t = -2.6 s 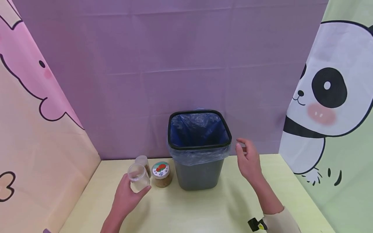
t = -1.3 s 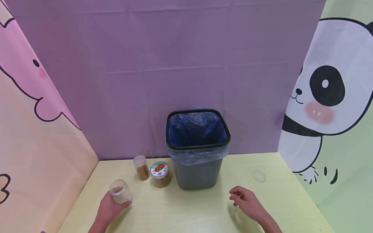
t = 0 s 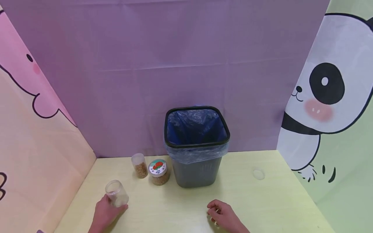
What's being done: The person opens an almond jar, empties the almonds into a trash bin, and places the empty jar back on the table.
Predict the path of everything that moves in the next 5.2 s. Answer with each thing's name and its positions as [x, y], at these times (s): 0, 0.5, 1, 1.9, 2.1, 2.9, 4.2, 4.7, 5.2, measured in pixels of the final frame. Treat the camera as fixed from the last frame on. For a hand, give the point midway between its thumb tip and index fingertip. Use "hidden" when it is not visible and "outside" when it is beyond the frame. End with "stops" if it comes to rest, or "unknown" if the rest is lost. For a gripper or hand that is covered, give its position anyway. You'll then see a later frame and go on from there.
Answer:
wide clear almond jar: [159, 174] [159, 174] [159, 174] [159, 172] [158, 172] [155, 179] [180, 204] [186, 209] [188, 209]
white jar lid with picture label: [157, 166] [157, 166] [157, 166] [158, 165] [158, 165] [154, 173] [182, 199] [191, 204] [195, 205]
brown almonds: [159, 179] [159, 179] [159, 179] [159, 177] [159, 177] [155, 187] hidden [179, 213] [182, 213]
left hand: [118, 197] [117, 210] [148, 184] [153, 171] [154, 171] [152, 177] [173, 201] [181, 204] [184, 206]
right hand: [203, 206] [197, 208] [187, 198] [177, 188] [178, 189] [185, 188] [192, 197] [190, 198] [186, 201]

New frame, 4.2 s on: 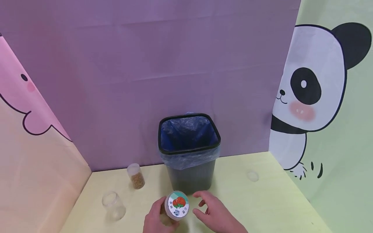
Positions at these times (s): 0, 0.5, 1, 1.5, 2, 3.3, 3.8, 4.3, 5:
wide clear almond jar: [176, 209] [182, 213] [184, 213] [186, 213] [186, 213] [182, 217] [185, 217] stops
white jar lid with picture label: [178, 204] [187, 209] [191, 208] [197, 208] [198, 206] [195, 211] [196, 211] [196, 215] [199, 215]
brown almonds: hidden [175, 219] [178, 218] [181, 217] [182, 217] [177, 222] [182, 222] [182, 225] [183, 221]
left hand: [169, 206] [177, 210] [180, 211] [180, 210] [176, 210] [173, 216] [174, 216] [174, 220] [176, 216]
right hand: [187, 200] [186, 202] [182, 206] [189, 203] [190, 201] [184, 207] [192, 199] [191, 213] [194, 208]

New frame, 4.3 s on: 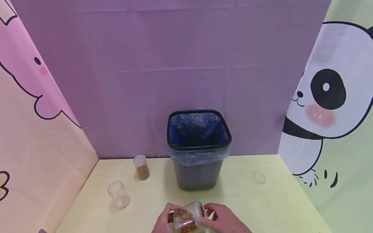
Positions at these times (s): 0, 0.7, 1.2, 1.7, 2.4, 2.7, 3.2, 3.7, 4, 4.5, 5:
wide clear almond jar: [189, 217] [191, 216] [192, 208] [190, 209] [190, 211] [189, 213] [188, 213] [188, 213] [190, 213] stops
white jar lid with picture label: [200, 213] [204, 214] [205, 206] [203, 206] [203, 209] [202, 210] [200, 209] [201, 210] [201, 210] [204, 212] [212, 207]
brown almonds: [186, 222] [187, 218] [188, 211] [185, 211] [186, 214] stops
left hand: [178, 215] [180, 212] [182, 205] [180, 206] [179, 208] stops
right hand: [195, 211] [199, 205] [197, 200] [199, 198] [197, 201] [196, 203] [194, 204] [199, 197] [197, 204] [197, 208] [203, 202]

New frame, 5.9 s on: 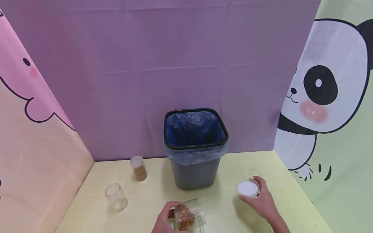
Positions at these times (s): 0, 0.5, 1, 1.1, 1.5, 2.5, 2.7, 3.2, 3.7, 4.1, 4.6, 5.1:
wide clear almond jar: [189, 215] [189, 216] [190, 216] [190, 216] [190, 217] [189, 217] [189, 218] [189, 218] [188, 220] stops
white jar lid with picture label: [248, 189] [270, 181] [283, 177] [283, 177] [281, 175] [272, 176] [271, 177] [271, 178] [282, 183] stops
brown almonds: [185, 217] [185, 218] [185, 218] [186, 219] [185, 220] [184, 220] [184, 220] [185, 221] [183, 223] stops
left hand: [178, 211] [177, 211] [179, 212] [179, 212] [178, 213] [178, 215] [178, 214] [178, 216] [176, 215] stops
right hand: [240, 184] [261, 177] [274, 174] [276, 174] [274, 172] [268, 176] [266, 176] [267, 176] [261, 155] [243, 136] [220, 124] [215, 125]

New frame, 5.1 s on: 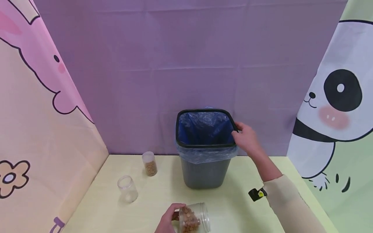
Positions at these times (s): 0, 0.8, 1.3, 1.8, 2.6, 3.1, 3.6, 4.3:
wide clear almond jar: [194, 219] [180, 174] [177, 141] [186, 123] [185, 116] [188, 119] [189, 121] hidden
brown almonds: [189, 221] [176, 180] [173, 148] [183, 129] [185, 120] [186, 124] [188, 127] hidden
left hand: [182, 213] [169, 175] [165, 143] [175, 122] [176, 113] [178, 116] [179, 118] unknown

